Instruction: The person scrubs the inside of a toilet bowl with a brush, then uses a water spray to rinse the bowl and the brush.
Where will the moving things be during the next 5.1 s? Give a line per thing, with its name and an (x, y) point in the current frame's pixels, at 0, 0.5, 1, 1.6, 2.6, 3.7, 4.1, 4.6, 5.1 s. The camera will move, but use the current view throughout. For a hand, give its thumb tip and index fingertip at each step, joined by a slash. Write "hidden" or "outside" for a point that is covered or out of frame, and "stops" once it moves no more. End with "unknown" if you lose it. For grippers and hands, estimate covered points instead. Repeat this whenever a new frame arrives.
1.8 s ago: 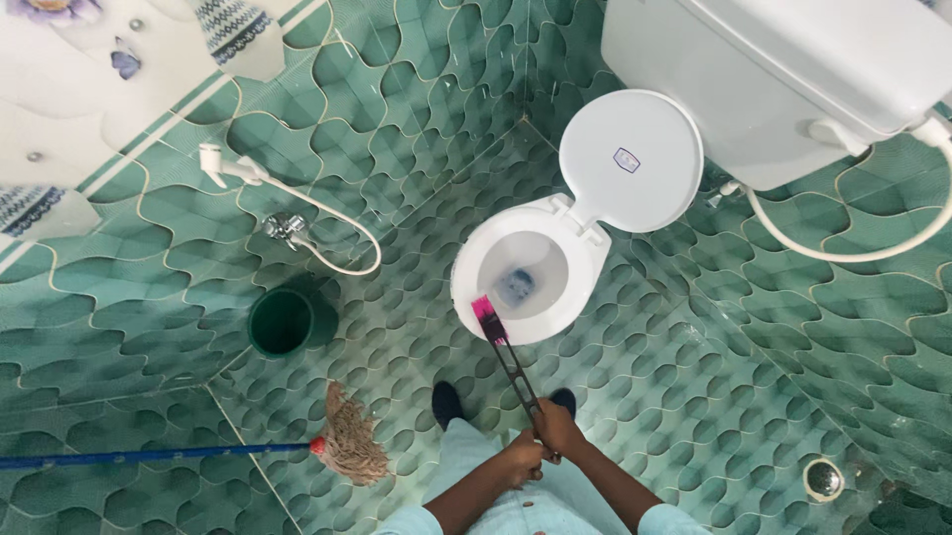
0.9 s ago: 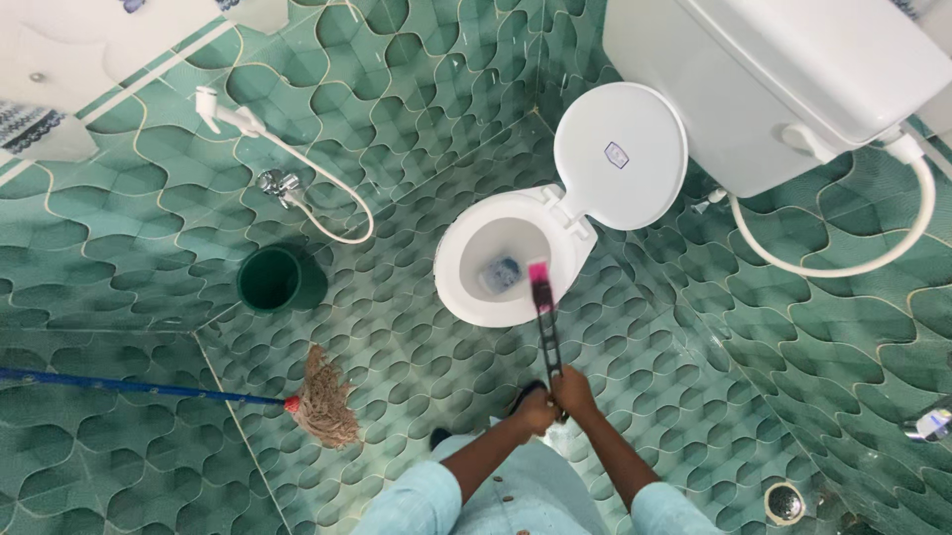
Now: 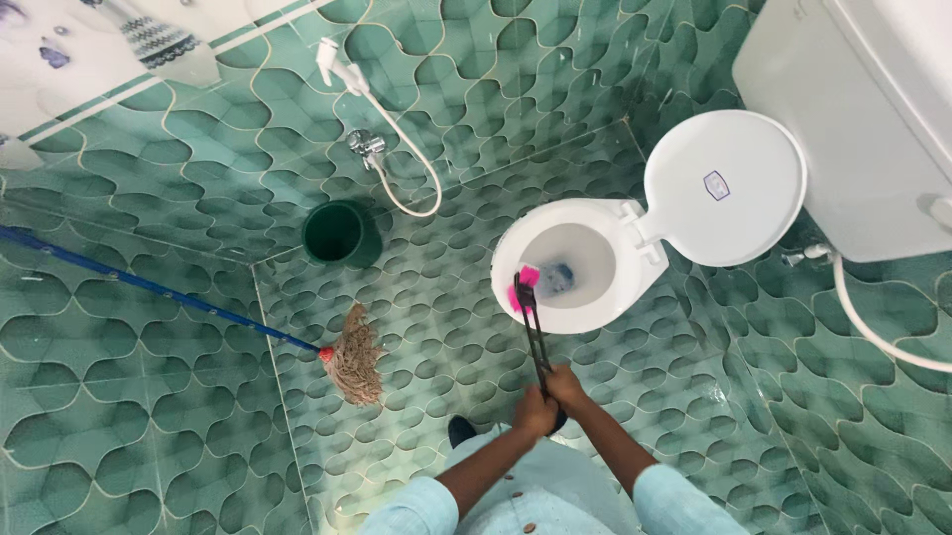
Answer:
black toilet brush with pink bristles: (537, 342) (543, 350) (543, 292) (575, 264) (552, 235) (573, 271) (554, 261) (579, 241) (568, 243)
left hand: (554, 395)/(552, 395) (562, 434)/(558, 436) (542, 368)/(543, 372) (531, 325)/(529, 322) (532, 307)/(529, 306) (521, 323)/(518, 318) (518, 329)/(510, 321) (545, 291)/(541, 286) (541, 303)/(537, 308)
right hand: (538, 365)/(536, 376) (549, 384)/(548, 385) (540, 331)/(540, 334) (551, 293)/(551, 297) (543, 272)/(540, 276) (547, 295)/(548, 299) (534, 294)/(535, 292) (561, 263)/(558, 270) (555, 274)/(554, 278)

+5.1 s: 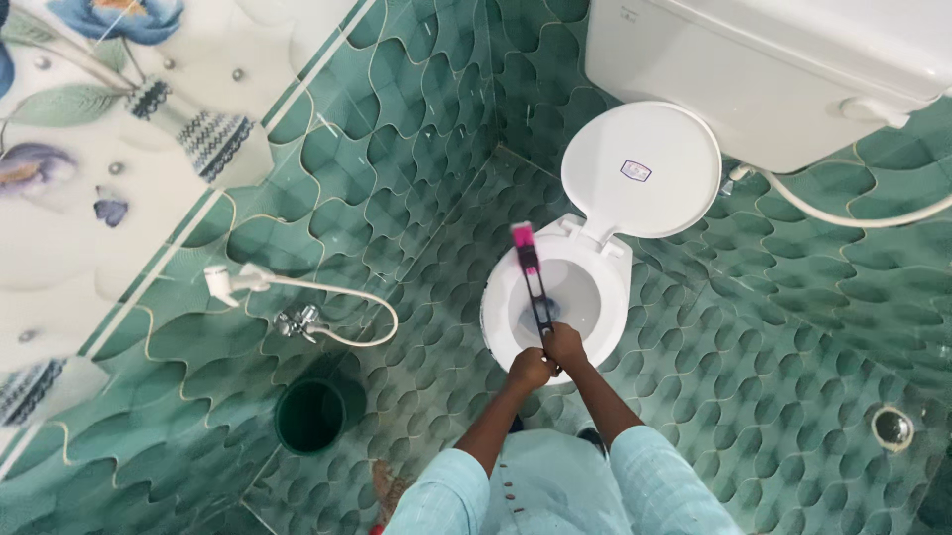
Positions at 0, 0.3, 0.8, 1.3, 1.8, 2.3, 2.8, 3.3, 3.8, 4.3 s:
black toilet brush with pink bristles: (537, 294) (590, 323) (627, 387) (605, 439) (547, 437) (542, 436) (535, 405) (536, 323) (523, 337) (568, 309)
left hand: (556, 364)/(555, 369) (604, 396)/(593, 395) (649, 474)/(641, 474) outside (599, 521)/(591, 513) (595, 523)/(588, 514) (580, 487)/(566, 479) (544, 395)/(532, 385) (530, 424)/(525, 420) (545, 381)/(542, 377)
right hand: (548, 329)/(548, 332) (595, 358)/(594, 361) (638, 426)/(638, 428) (622, 494)/(631, 492) (566, 479)/(569, 473) (557, 474)/(560, 477) (546, 442)/(548, 441) (532, 360)/(532, 370) (521, 378)/(522, 381) (552, 346)/(555, 352)

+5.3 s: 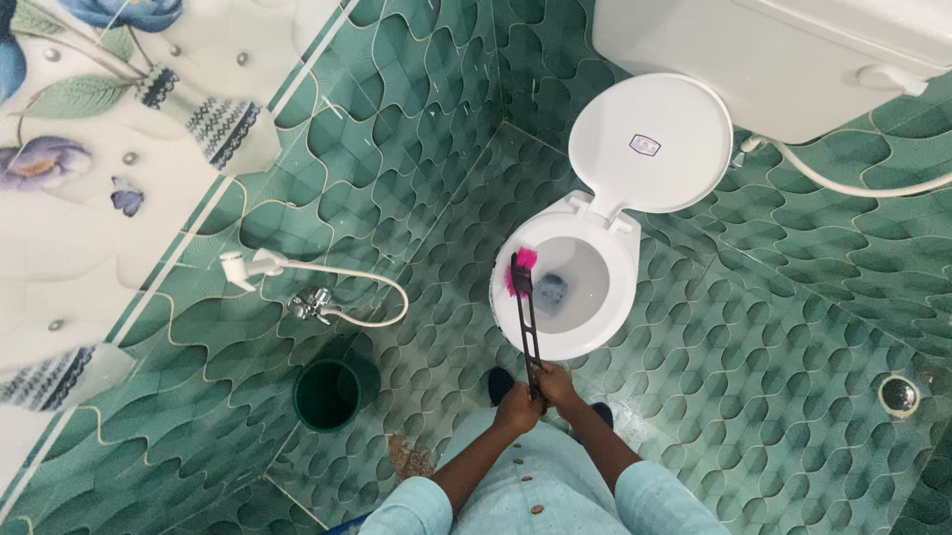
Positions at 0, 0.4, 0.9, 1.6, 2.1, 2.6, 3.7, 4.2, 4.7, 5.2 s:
black toilet brush with pink bristles: (528, 325) (539, 362) (614, 364) (626, 369) (572, 383) (603, 380) (524, 355) (503, 358) (507, 360) (515, 376)
left hand: (544, 396)/(531, 399) (563, 438)/(561, 438) (638, 448)/(641, 444) (659, 445)/(652, 438) (605, 454)/(594, 455) (633, 462)/(629, 466) (511, 415)/(494, 407) (486, 415)/(480, 423) (488, 420)/(487, 429) (500, 439)/(504, 446)
right hand: (532, 366)/(527, 375) (539, 401)/(541, 412) (611, 420)/(619, 413) (631, 421)/(637, 418) (572, 431)/(584, 431) (598, 427)/(610, 422) (492, 387)/(498, 409) (474, 382)/(478, 400) (474, 389)/(478, 403) (483, 401)/(488, 413)

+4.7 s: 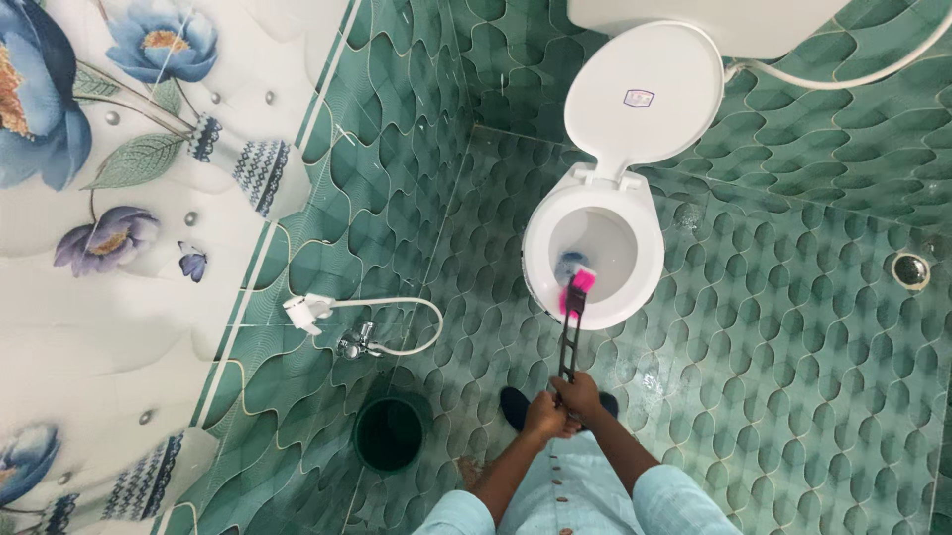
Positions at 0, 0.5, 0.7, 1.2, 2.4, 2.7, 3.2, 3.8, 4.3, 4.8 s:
black toilet brush with pink bristles: (570, 340) (582, 352) (573, 349) (503, 295) (515, 332) (517, 336) (556, 349) (618, 325) (606, 316) (654, 247)
left hand: (571, 402)/(572, 410) (589, 415)/(594, 421) (568, 414)/(574, 421) (479, 345)/(478, 349) (478, 390)/(475, 393) (484, 393)/(480, 402) (538, 421)/(537, 429) (595, 391)/(604, 391) (625, 356)/(638, 368) (687, 288)/(695, 293)
right hand: (549, 376)/(556, 389) (561, 384)/(569, 395) (550, 378)/(556, 391) (469, 310)/(475, 326) (468, 354)/(487, 361) (475, 360)/(490, 366) (533, 387)/(543, 390) (623, 375)/(630, 360) (629, 375)/(634, 348) (700, 287)/(689, 268)

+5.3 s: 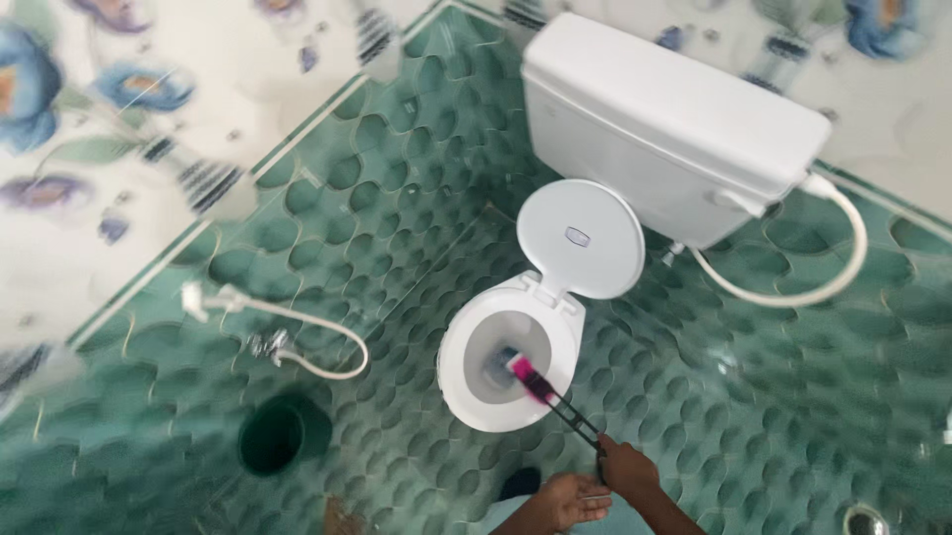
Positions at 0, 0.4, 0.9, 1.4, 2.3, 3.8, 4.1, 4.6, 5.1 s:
black toilet brush with pink bristles: (564, 407) (579, 394) (565, 416) (537, 421) (548, 412) (490, 420) (461, 384) (455, 372) (471, 359)
left hand: (594, 473)/(606, 485) (639, 449)/(652, 451) (641, 463)/(654, 478) (582, 455)/(605, 461) (601, 441)/(612, 453) (541, 441)/(539, 448) (492, 421)/(483, 418) (483, 419)/(478, 417) (482, 415)/(476, 411)
right hand: (604, 457)/(601, 433) (621, 433)/(617, 411) (598, 448)/(621, 468) (543, 456)/(560, 460) (562, 448)/(574, 451) (504, 441)/(522, 445) (469, 391)/(472, 404) (465, 387)/(464, 399) (477, 385)/(474, 394)

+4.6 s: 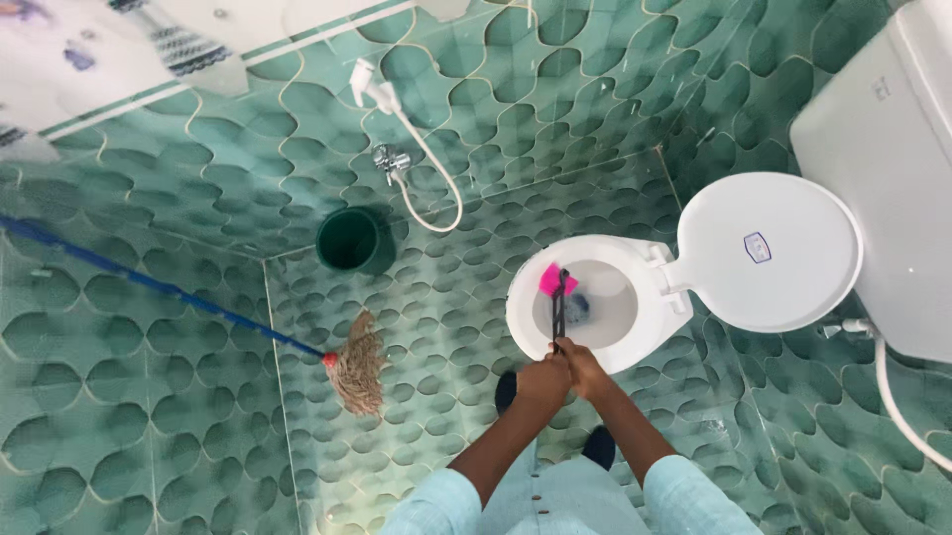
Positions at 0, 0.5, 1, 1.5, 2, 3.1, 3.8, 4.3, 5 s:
black toilet brush with pink bristles: (559, 314) (579, 311) (581, 336) (583, 326) (577, 328) (583, 327) (595, 327) (598, 331) (568, 334)
left hand: (559, 373)/(555, 368) (558, 368)/(553, 360) (555, 384)/(557, 377) (523, 393)/(521, 381) (543, 394)/(541, 385) (529, 406)/(525, 394) (542, 403)/(539, 391) (538, 408)/(535, 399) (534, 412)/(536, 406)
right hand: (557, 333)/(549, 342) (568, 338)/(558, 343) (569, 354)/(564, 360) (573, 348)/(575, 350) (583, 344)/(579, 348) (582, 348)/(582, 347) (583, 355)/(588, 354) (597, 353)/(602, 359) (568, 348)/(567, 353)

